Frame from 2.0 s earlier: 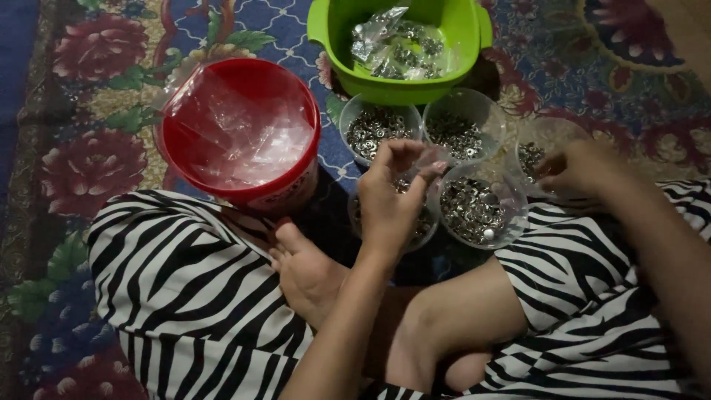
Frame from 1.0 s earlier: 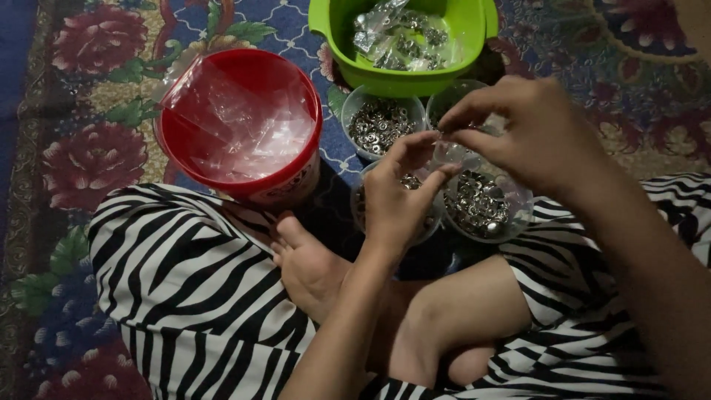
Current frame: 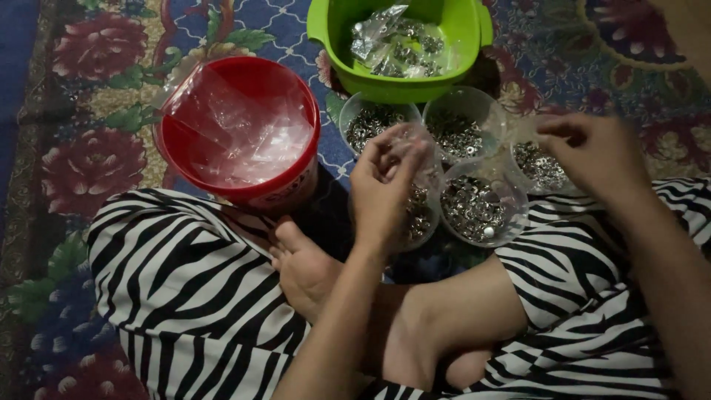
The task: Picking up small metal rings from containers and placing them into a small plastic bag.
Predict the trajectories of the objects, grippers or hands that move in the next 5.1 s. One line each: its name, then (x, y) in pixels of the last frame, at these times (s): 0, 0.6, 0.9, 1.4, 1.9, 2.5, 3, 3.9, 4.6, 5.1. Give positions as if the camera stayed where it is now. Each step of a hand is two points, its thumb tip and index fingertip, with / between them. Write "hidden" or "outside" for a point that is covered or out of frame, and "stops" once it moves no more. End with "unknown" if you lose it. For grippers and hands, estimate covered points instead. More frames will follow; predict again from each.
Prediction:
small clear plastic bag: (416, 153) (462, 103) (459, 94) (437, 126) (420, 144) (378, 137) (387, 137) (423, 117) (375, 129) (361, 132)
left hand: (422, 147)/(406, 126) (437, 83)/(454, 54) (443, 82)/(450, 45) (448, 141)/(435, 111) (429, 161)/(418, 127) (389, 145)/(366, 119) (400, 133)/(379, 117) (429, 125)/(429, 102) (389, 132)/(370, 102) (374, 136)/(352, 108)
right hand: (541, 140)/(538, 128) (459, 153)/(478, 132) (456, 151)/(459, 117) (471, 117)/(467, 117) (430, 124)/(425, 119) (453, 125)/(450, 118) (453, 149)/(451, 146) (470, 71)/(473, 64) (415, 128)/(407, 119) (421, 162)/(401, 154)

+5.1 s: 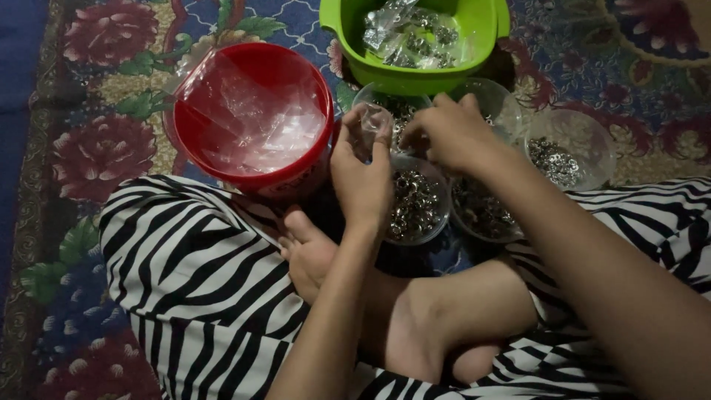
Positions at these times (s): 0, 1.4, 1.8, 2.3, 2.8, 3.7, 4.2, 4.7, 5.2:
small clear plastic bag: (372, 124) (396, 127) (387, 129) (393, 131) (370, 137) (405, 140) (397, 139) (390, 138) (407, 135)
left hand: (385, 129)/(363, 99) (402, 140)/(387, 111) (399, 136)/(377, 110) (404, 136)/(386, 111) (400, 120)/(372, 122) (429, 149)/(394, 104) (418, 142)/(387, 104) (412, 140)/(380, 107) (430, 139)/(400, 100)
right hand: (431, 157)/(411, 148) (422, 119)/(411, 107) (406, 139)/(408, 138) (400, 103)/(402, 99) (428, 202)/(421, 180) (421, 118)/(419, 113) (439, 201)/(437, 190) (429, 199)/(426, 192) (415, 207)/(429, 173)

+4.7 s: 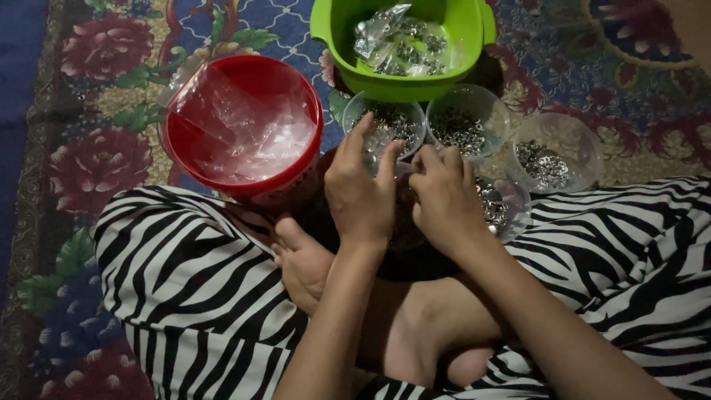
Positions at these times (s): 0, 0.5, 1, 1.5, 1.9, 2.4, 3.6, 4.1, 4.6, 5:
small clear plastic bag: (380, 144) (396, 141) (390, 145) (384, 159) (381, 157) (384, 154) (374, 145) (377, 146) (380, 149) (409, 149)
left hand: (401, 146)/(369, 114) (418, 145)/(388, 107) (411, 148)/(379, 113) (409, 156)/(375, 126) (405, 152)/(371, 124) (398, 156)/(376, 118) (397, 141)/(360, 117) (401, 139)/(363, 114) (395, 154)/(368, 114) (422, 142)/(426, 132)
right hand: (422, 203)/(419, 196) (408, 211)/(420, 178) (432, 210)/(427, 205) (411, 218)/(419, 204) (406, 224)/(416, 213) (401, 152)/(396, 131) (419, 224)/(418, 212) (414, 159)/(420, 164) (385, 153)/(406, 103) (426, 133)/(423, 131)

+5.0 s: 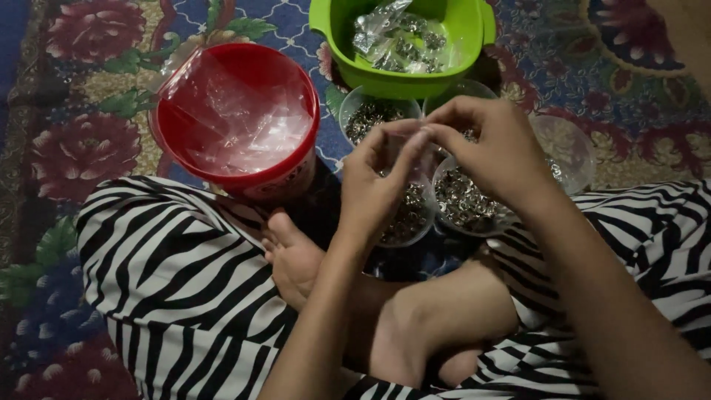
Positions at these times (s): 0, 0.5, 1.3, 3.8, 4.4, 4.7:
small clear plastic bag: (408, 144) (407, 142) (410, 146) (376, 34) stops
small clear plastic bag: (203, 93) (203, 93) (203, 93) (183, 67) (426, 111) (423, 172)
left hand: (421, 138)/(425, 128) (389, 120)/(401, 125) (407, 119)/(412, 116) (260, 95)/(249, 102) (415, 88)/(424, 99) (425, 130)/(430, 142)
right hand: (425, 129)/(421, 128) (433, 132)/(429, 130) (422, 130)/(421, 122) (496, 3)/(524, 14) (444, 93)/(441, 82) (435, 142)/(434, 128)

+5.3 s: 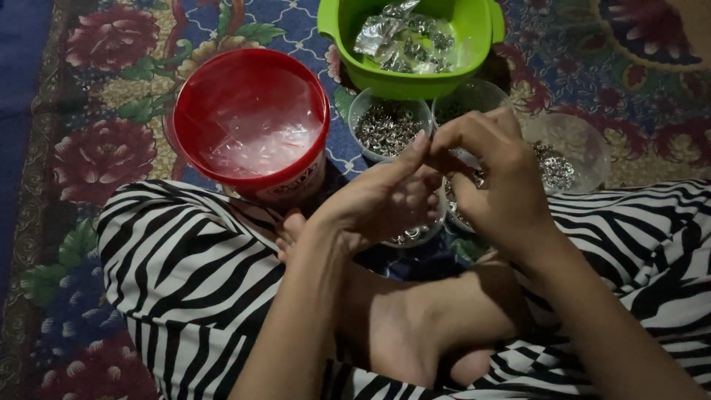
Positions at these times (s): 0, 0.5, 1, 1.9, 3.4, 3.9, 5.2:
small clear plastic bag: (429, 176) (433, 187) (440, 197) (428, 164) (430, 164) (428, 161) (424, 160)
left hand: (424, 138)/(431, 176) (467, 191)/(436, 196) (472, 220)/(463, 212) (447, 182)/(426, 135) (442, 179)/(428, 148) (444, 176)/(425, 141) (440, 172)/(402, 112)
right hand: (457, 168)/(439, 152) (440, 219)/(427, 203) (471, 215)/(433, 211) (493, 183)/(481, 159) (445, 161)/(452, 134) (470, 204)/(474, 184) (505, 167)/(502, 156)

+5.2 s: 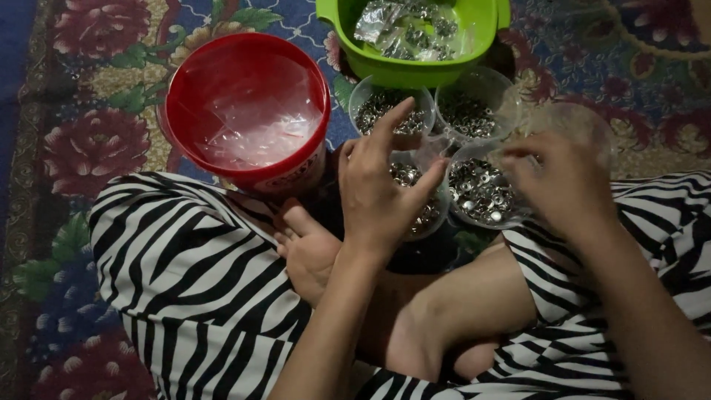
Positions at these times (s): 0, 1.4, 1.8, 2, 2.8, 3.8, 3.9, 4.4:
small metal ring: hidden (579, 129) (466, 105) (445, 119) hidden hidden hidden hidden
small metal ring: hidden hidden hidden hidden hidden (494, 99) (457, 113) hidden
left hand: (445, 163)/(406, 100) (446, 162)/(410, 96) (443, 158)/(397, 91) (441, 158)/(393, 92) (433, 154)/(396, 96) (439, 158)/(405, 104) stops
right hand: (511, 158)/(508, 146) (571, 138)/(581, 132) (474, 112)/(470, 97) (454, 129)/(448, 108) (552, 157)/(555, 144) (502, 113)/(496, 97) (469, 117)/(460, 104) (545, 114)/(554, 96)

